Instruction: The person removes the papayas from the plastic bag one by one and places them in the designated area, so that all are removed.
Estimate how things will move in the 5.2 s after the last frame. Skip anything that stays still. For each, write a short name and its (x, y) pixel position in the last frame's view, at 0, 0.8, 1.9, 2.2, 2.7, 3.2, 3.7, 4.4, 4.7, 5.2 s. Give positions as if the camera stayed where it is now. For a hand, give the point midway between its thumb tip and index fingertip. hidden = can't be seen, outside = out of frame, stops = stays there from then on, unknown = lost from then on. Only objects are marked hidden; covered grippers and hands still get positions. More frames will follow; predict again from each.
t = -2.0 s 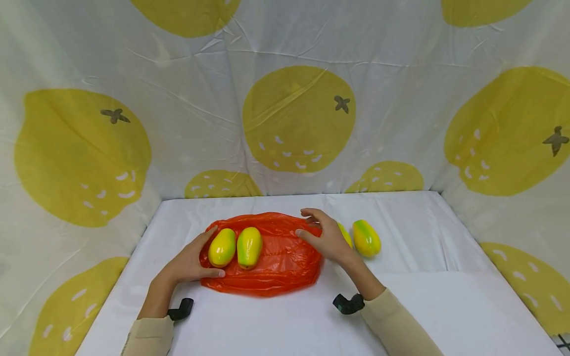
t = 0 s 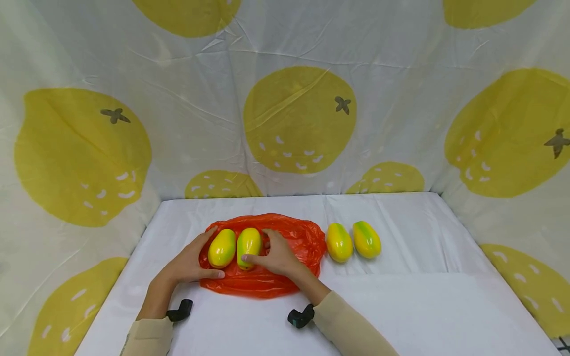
yellow-green papaya: (249, 247) (255, 248) (276, 239) (286, 235) (308, 232) (342, 226) (372, 224) (391, 228) (395, 231) (394, 237)
right hand: (246, 244) (250, 245) (272, 235) (282, 231) (306, 228) (341, 221) (371, 219) (390, 222) (393, 224) (392, 229)

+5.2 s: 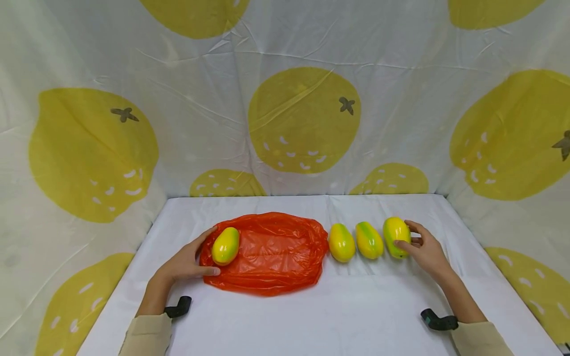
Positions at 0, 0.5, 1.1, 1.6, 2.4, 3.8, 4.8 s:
right hand: (395, 230) (393, 233) (392, 233) (394, 234) (394, 222) (333, 216) (291, 221)

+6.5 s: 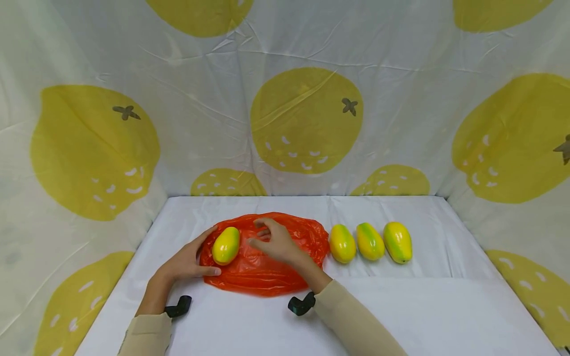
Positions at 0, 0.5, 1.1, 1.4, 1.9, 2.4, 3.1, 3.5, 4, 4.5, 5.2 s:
yellow-green papaya: (225, 246) (225, 246) (227, 245) (228, 245) (233, 243) (243, 243) (262, 239) (271, 237) (291, 230) (309, 229) (342, 227)
right hand: (244, 232) (231, 239) (221, 240) (220, 241) (226, 239) (236, 238) (256, 233) (264, 230) (284, 225) (303, 224) (336, 221)

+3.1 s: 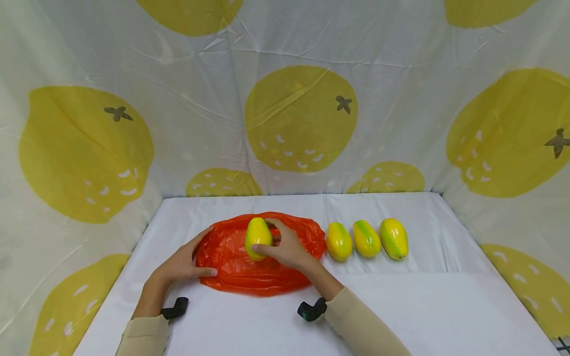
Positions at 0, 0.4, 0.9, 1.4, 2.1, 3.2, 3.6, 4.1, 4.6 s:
yellow-green papaya: (258, 238) (268, 237) (287, 229) (306, 228) (338, 225) (387, 219) (402, 219) (415, 223) (421, 232)
right hand: (252, 233) (260, 230) (280, 224) (299, 223) (332, 219) (384, 212) (400, 211) (414, 215) (420, 224)

